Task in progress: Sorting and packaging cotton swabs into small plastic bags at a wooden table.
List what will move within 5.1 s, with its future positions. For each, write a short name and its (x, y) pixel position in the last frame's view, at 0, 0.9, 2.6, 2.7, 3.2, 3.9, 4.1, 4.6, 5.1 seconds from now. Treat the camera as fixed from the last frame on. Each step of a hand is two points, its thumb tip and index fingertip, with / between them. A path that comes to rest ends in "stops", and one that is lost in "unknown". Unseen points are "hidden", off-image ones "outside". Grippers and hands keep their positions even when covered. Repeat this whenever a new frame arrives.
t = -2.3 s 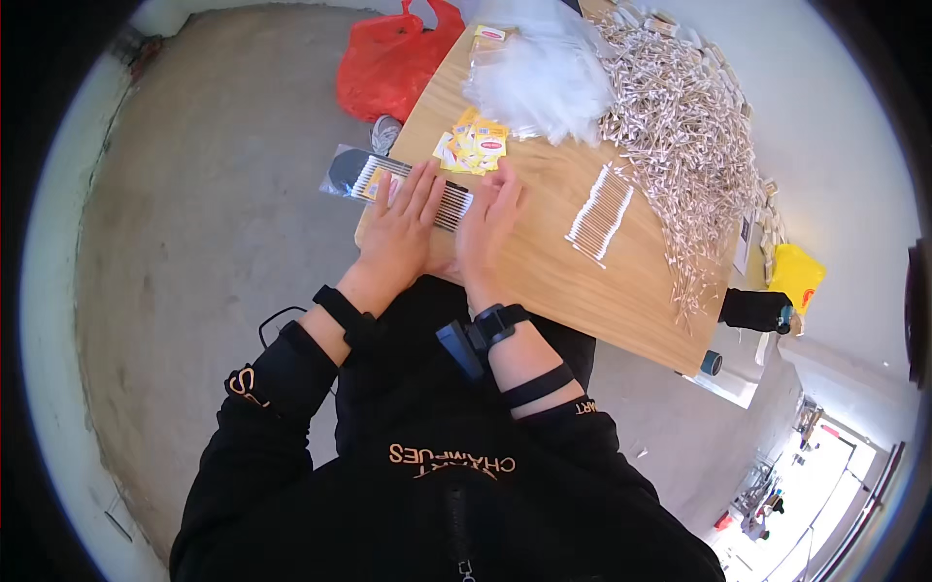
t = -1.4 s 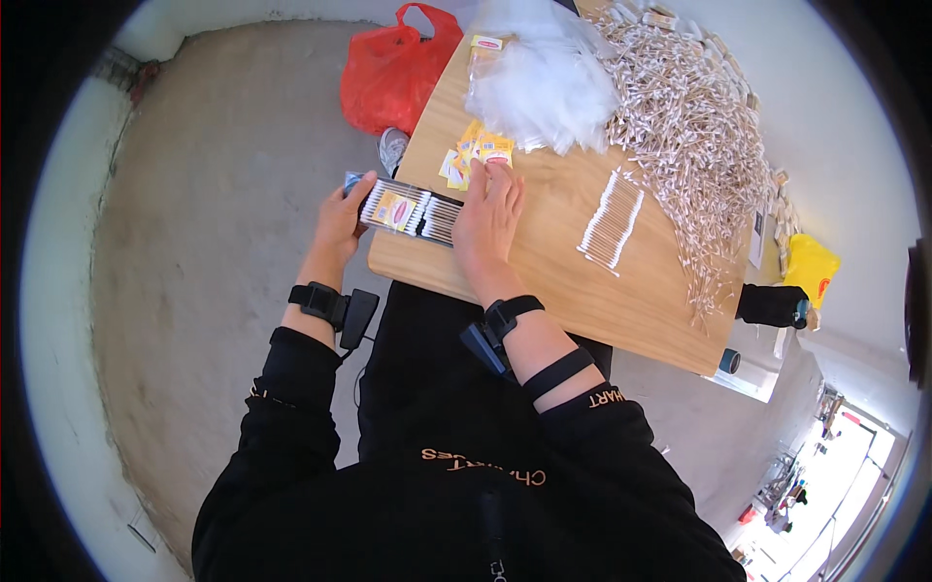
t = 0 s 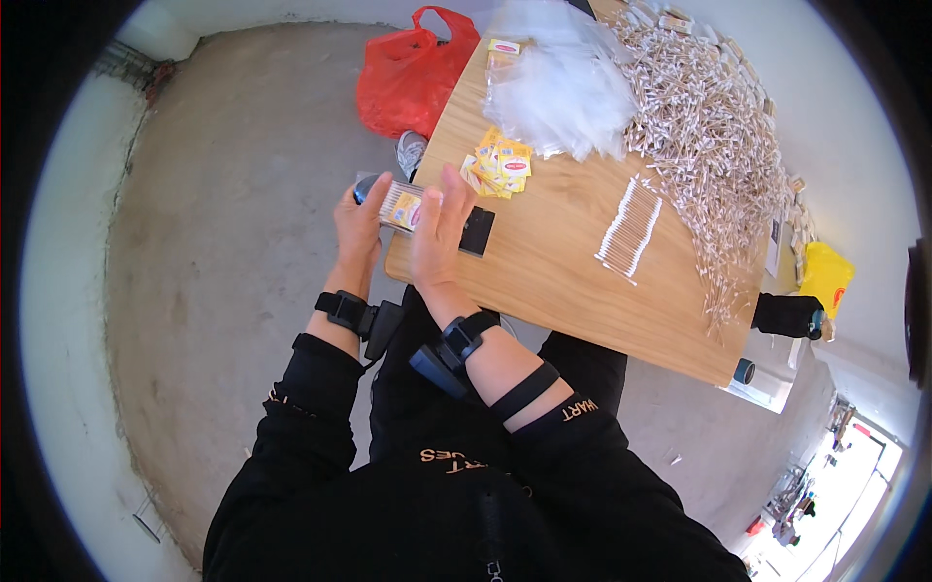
second bunch of cotton swabs: (620, 255) (622, 254) (596, 282) (598, 281) (599, 284) (513, 242) (484, 230) (472, 228) (465, 227)
left hand: (386, 177)/(382, 179) (614, 297)/(626, 238) (579, 327)/(591, 256) (577, 335)/(590, 255) (582, 334)/(589, 254) (480, 254)/(489, 205) (484, 270)/(478, 202) (464, 252)/(446, 184) (388, 176)/(390, 184)
right hand: (433, 189)/(447, 166) (646, 280)/(661, 272) (636, 266)/(632, 247) (623, 260)/(638, 249) (640, 255)/(641, 247) (504, 210)/(513, 186) (515, 207)/(536, 179) (506, 197)/(513, 166) (498, 197)/(504, 166)

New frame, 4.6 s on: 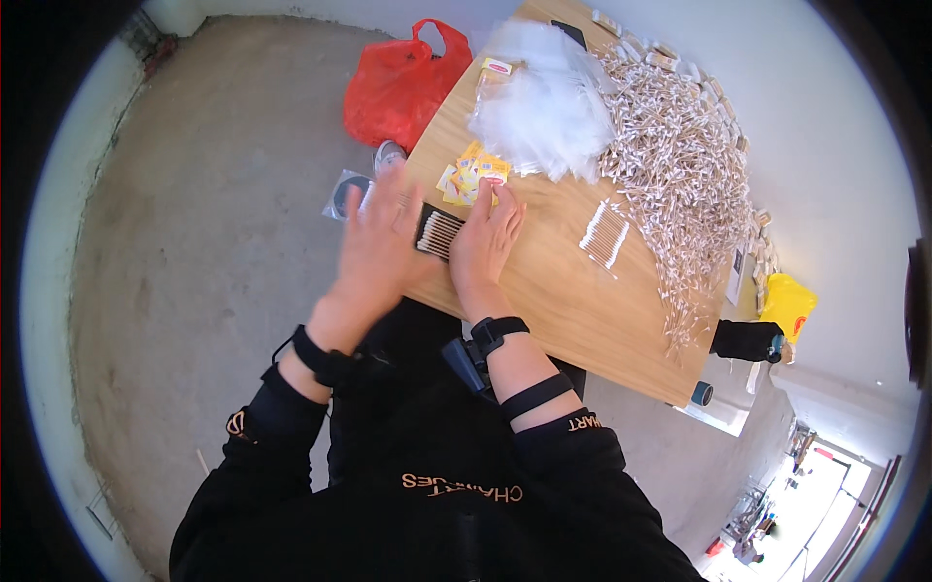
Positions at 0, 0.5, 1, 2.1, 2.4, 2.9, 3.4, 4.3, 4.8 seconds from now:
clear swab bag with yellow label: (347, 196) (380, 214) (376, 213) (373, 208) stops
second bunch of cotton swabs: (440, 236) (434, 235) (415, 226) hidden hidden hidden hidden hidden hidden
third bunch of cotton swabs: (601, 243) (601, 243) (601, 243) (601, 243) (601, 243) (601, 243) (592, 258) (586, 275) (582, 285)
left hand: (430, 259)/(420, 190) (363, 178)/(363, 187) (356, 177)/(359, 184) (364, 181)/(365, 190) (321, 179)/(328, 193) (534, 288)/(557, 225) (569, 292)/(585, 243) (553, 313)/(573, 252) (550, 320)/(573, 263)
right hand: (476, 210)/(485, 179) (468, 209)/(477, 179) (439, 197)/(447, 168) (404, 199)/(424, 180) (481, 207)/(461, 189) (610, 289)/(606, 276) (614, 291)/(618, 277) (610, 283)/(609, 267) (613, 300)/(609, 281)

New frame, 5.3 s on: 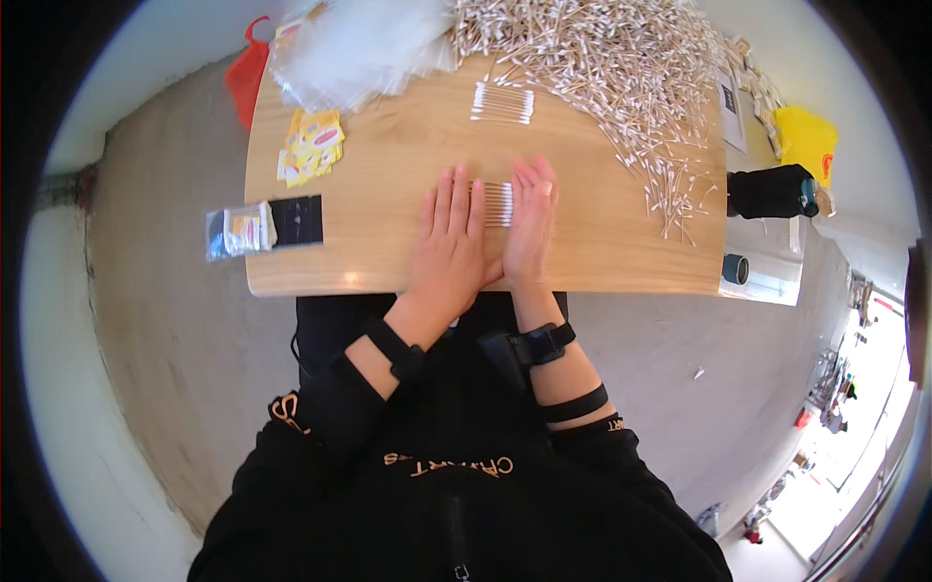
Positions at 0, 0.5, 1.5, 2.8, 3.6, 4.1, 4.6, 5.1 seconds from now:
clear swab bag with yellow label: (240, 230) (240, 230) (240, 230) (274, 221) (262, 223) (262, 224) (259, 222) (251, 226)
third bunch of cotton swabs: (492, 204) (400, 204) (313, 216) (283, 222) hidden hidden hidden hidden
left hand: (501, 257)/(478, 182) (405, 245)/(384, 182) (351, 263)/(299, 197) (236, 203)/(245, 206) (234, 199)/(246, 206) (230, 201)/(247, 206) (228, 221)/(239, 231) (248, 212)/(251, 207)
right hand: (544, 180)/(533, 157) (425, 177)/(433, 153) (328, 168)/(319, 135) (297, 179)/(280, 149) (269, 188)/(282, 162) (276, 182)/(279, 163) (261, 185)/(270, 163) (253, 196)/(265, 169)

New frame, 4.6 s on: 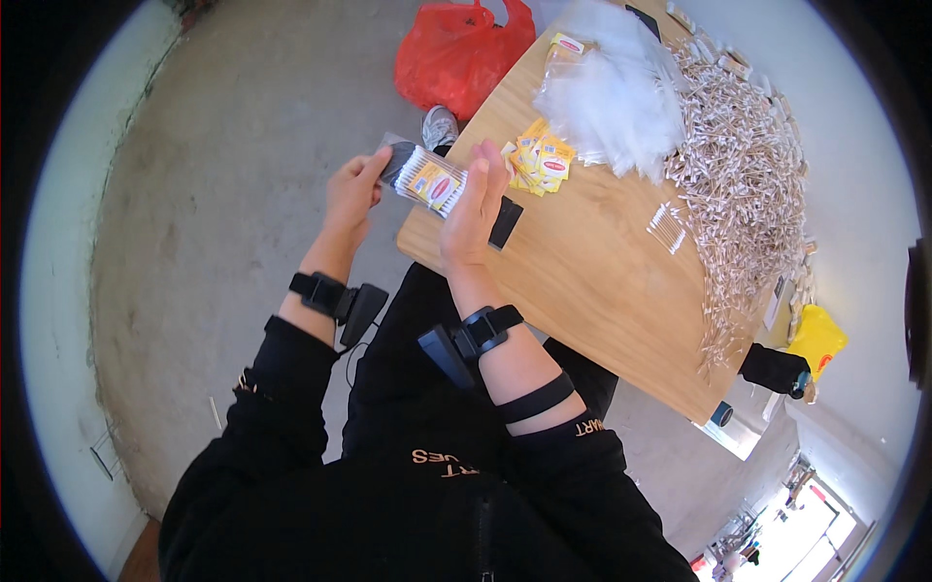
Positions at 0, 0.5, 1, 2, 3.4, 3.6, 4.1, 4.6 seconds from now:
clear swab bag with yellow label: (430, 180) (426, 180) (336, 120) (611, 333) (589, 293) (594, 288) (623, 304) (612, 312)
left hand: (391, 153)/(390, 170) (431, 166)/(425, 159) (374, 121)/(374, 115) (641, 357)/(644, 334) (618, 300)/(618, 287) (619, 299)/(615, 283) (602, 284)/(592, 246) (607, 318)/(611, 302)
right hand: (485, 161)/(484, 142) (471, 164)/(477, 143) (392, 101)/(410, 77) (653, 390)/(663, 377) (627, 356)/(647, 331) (604, 341)/(612, 330) (643, 340)/(648, 339) (636, 331)/(646, 324)

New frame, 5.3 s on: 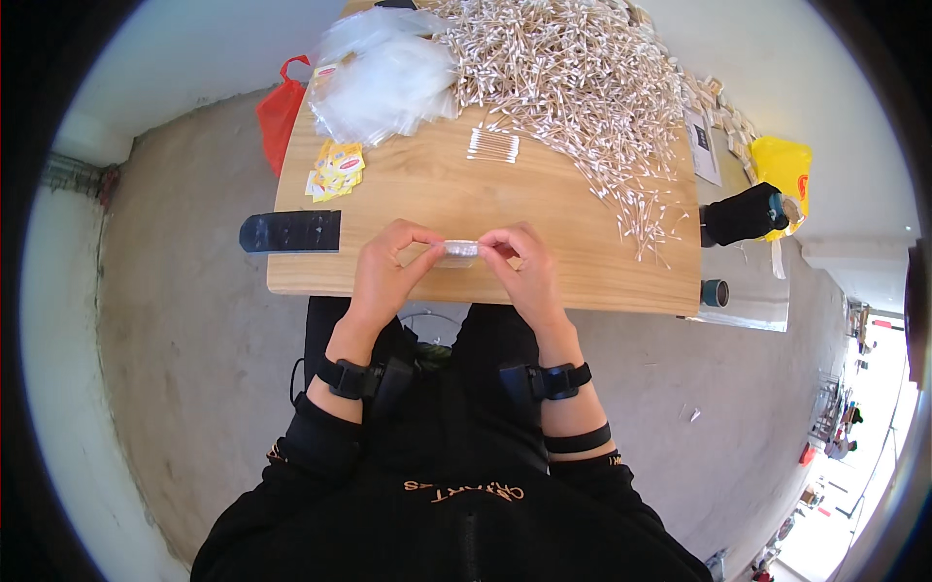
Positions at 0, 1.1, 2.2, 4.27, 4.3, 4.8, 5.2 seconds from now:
left hand: (437, 252)/(435, 243) (447, 251)/(438, 245) (431, 239)/(427, 240) outside outside outside outside
right hand: (483, 250)/(485, 241) (475, 246)/(478, 239) (443, 247)/(440, 254) (479, 171)/(483, 155) (475, 157)/(480, 137) (458, 114)/(461, 105) (441, 128)/(446, 124)

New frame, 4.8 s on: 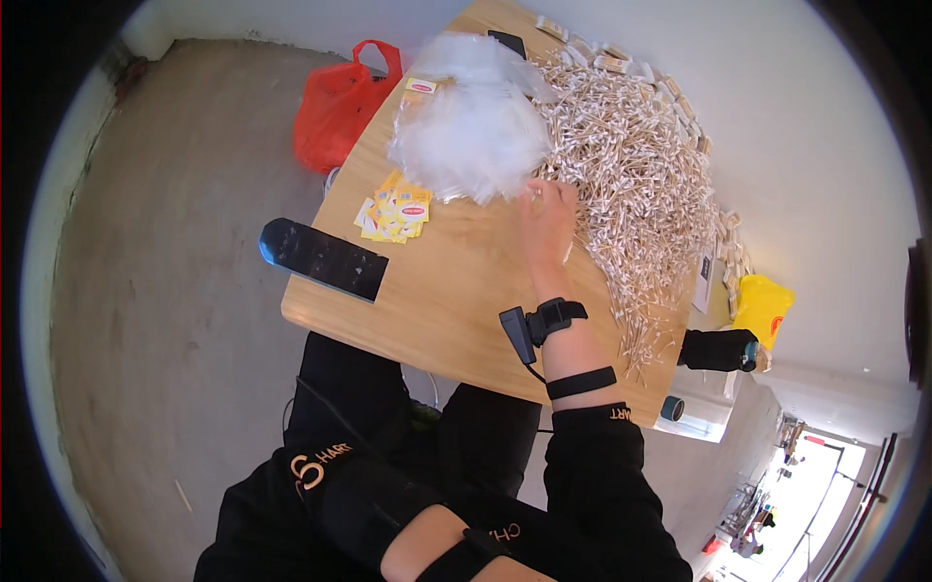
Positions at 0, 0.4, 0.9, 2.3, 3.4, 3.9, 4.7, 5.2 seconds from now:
empty clear zip bag: hidden (496, 177) (512, 225) (448, 295) (435, 358) (357, 338) (286, 249) (301, 253)
left hand: outside outside outside (459, 324)/(454, 321) (436, 378)/(454, 322) (365, 358)/(361, 306) (271, 270)/(288, 219) (297, 293)/(312, 234)
right hand: (525, 194)/(531, 186) (505, 203)/(511, 202) (557, 242)/(549, 238) (466, 319)/(465, 309) (444, 345)/(443, 343) (409, 346)/(408, 336) (495, 354)/(492, 346) (492, 345)/(485, 337)

